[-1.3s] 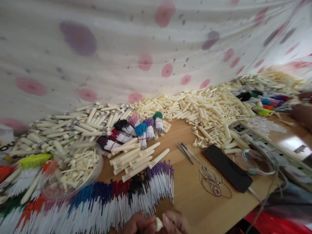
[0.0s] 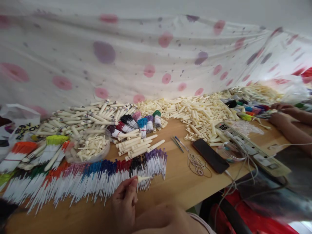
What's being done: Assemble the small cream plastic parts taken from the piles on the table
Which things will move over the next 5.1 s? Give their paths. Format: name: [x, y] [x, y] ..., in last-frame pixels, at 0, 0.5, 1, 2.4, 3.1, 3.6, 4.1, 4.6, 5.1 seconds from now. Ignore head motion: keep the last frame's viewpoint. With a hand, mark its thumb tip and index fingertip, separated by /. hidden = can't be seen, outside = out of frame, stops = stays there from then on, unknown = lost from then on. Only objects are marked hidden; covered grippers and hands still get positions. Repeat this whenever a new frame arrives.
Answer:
small cream plastic plunger: [142, 179] [145, 181] [148, 184] [146, 191] [145, 187] [149, 189] [141, 180] hidden hidden
left hand: [136, 179]/[136, 179] [138, 181]/[139, 182] [140, 180]/[141, 181] [141, 188]/[145, 200] [140, 184]/[144, 186] [145, 182]/[146, 187] [124, 179]/[133, 182] [137, 185]/[132, 177] [135, 185]/[134, 174]

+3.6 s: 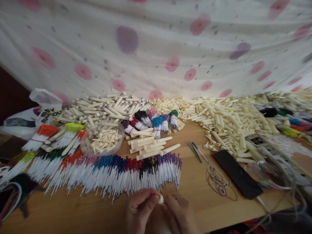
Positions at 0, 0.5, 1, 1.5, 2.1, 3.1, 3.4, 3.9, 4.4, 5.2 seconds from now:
small cream plastic plunger: [161, 200] [154, 188] hidden hidden hidden hidden hidden hidden hidden hidden
small cream plastic plunger: hidden hidden hidden hidden [214, 144] outside outside [170, 218] [160, 187] [162, 188]
left hand: [159, 193]/[158, 198] [135, 183]/[143, 186] [146, 189]/[142, 180] [144, 188]/[145, 177] [137, 183]/[137, 190] unknown
right hand: [163, 204]/[162, 212] [154, 191]/[156, 200] [146, 127]/[148, 125] [208, 137]/[211, 136] [215, 141]/[217, 141] outside outside [178, 223]/[180, 223] [168, 188]/[167, 201] [162, 192]/[160, 193]

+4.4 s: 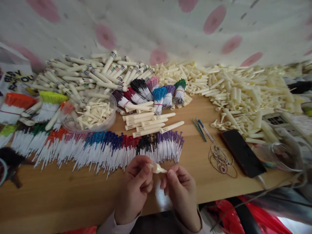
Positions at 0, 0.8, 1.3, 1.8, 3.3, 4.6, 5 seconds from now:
small cream plastic plunger: [159, 169] [161, 169] [162, 171] [163, 173] [162, 172] [158, 177] [163, 175]
left hand: [150, 166]/[151, 166] [155, 161]/[154, 162] [157, 165]/[156, 165] [160, 166]/[157, 166] [157, 166]/[156, 169] [155, 171]/[156, 174] [164, 177]/[165, 166]
right hand: [169, 170]/[166, 181] [161, 172]/[159, 173] [161, 175]/[158, 176] [163, 173]/[161, 185] [159, 173]/[158, 175] [160, 180]/[154, 189] [166, 178]/[153, 177]

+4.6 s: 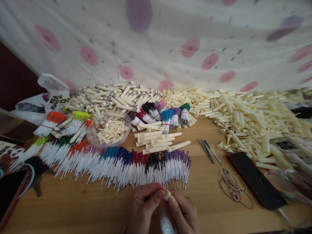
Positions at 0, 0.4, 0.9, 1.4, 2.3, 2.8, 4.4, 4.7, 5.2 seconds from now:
small cream plastic plunger: [167, 195] [172, 193] [167, 213] [163, 198] [160, 192] [164, 114] hidden hidden hidden
small cream plastic plunger: hidden hidden hidden hidden hidden hidden [224, 125] [197, 162] [168, 196]
left hand: [164, 188]/[165, 192] [174, 195]/[173, 185] [169, 217]/[178, 219] [163, 190]/[161, 209] [165, 186]/[167, 207] [163, 179]/[162, 184] unknown
right hand: [170, 198]/[164, 208] [175, 196]/[163, 196] [172, 211]/[173, 221] [178, 203]/[171, 207] [170, 189]/[170, 207] [170, 128]/[167, 130] [221, 127]/[220, 125] [192, 164]/[193, 160] [162, 200]/[168, 195]

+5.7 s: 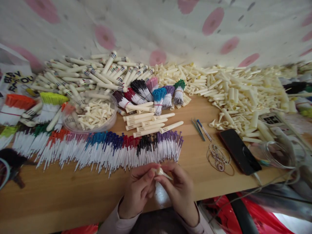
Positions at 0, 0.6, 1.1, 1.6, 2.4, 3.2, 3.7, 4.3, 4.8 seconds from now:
small cream plastic plunger: [162, 173] [163, 171] [161, 168] [160, 170] [159, 168] [159, 172] [161, 174] [172, 191] [168, 189]
left hand: [152, 168]/[158, 166] [156, 167]/[161, 165] [156, 165]/[160, 164] [156, 166]/[160, 167] [154, 166]/[155, 163] [156, 168]/[159, 170] [164, 177]/[167, 177] [168, 191]/[160, 198] [172, 185]/[165, 196]
right hand: [155, 177]/[158, 172] [162, 173]/[162, 170] [163, 170]/[160, 175] [162, 170]/[161, 177] [162, 171]/[159, 175] [163, 169]/[164, 182] [169, 176]/[168, 181] [181, 195]/[177, 204] [184, 189]/[179, 207]

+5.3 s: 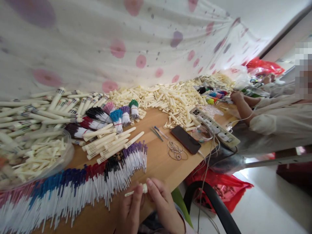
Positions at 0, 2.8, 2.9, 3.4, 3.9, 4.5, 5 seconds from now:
small cream plastic plunger: hidden [140, 169] [139, 173] [134, 177] [133, 181] [130, 182] [129, 182]
left hand: [141, 185]/[141, 202] [119, 180]/[122, 185] [120, 180]/[120, 184] [125, 179]/[127, 185] [124, 181]/[126, 185] [123, 183]/[125, 186] [117, 182]/[120, 187]
right hand: [148, 179]/[152, 198] [137, 175]/[137, 169] [135, 177]/[136, 173] [131, 180]/[131, 180] [136, 178]/[135, 182] [133, 178]/[139, 192] [131, 182]/[133, 192]

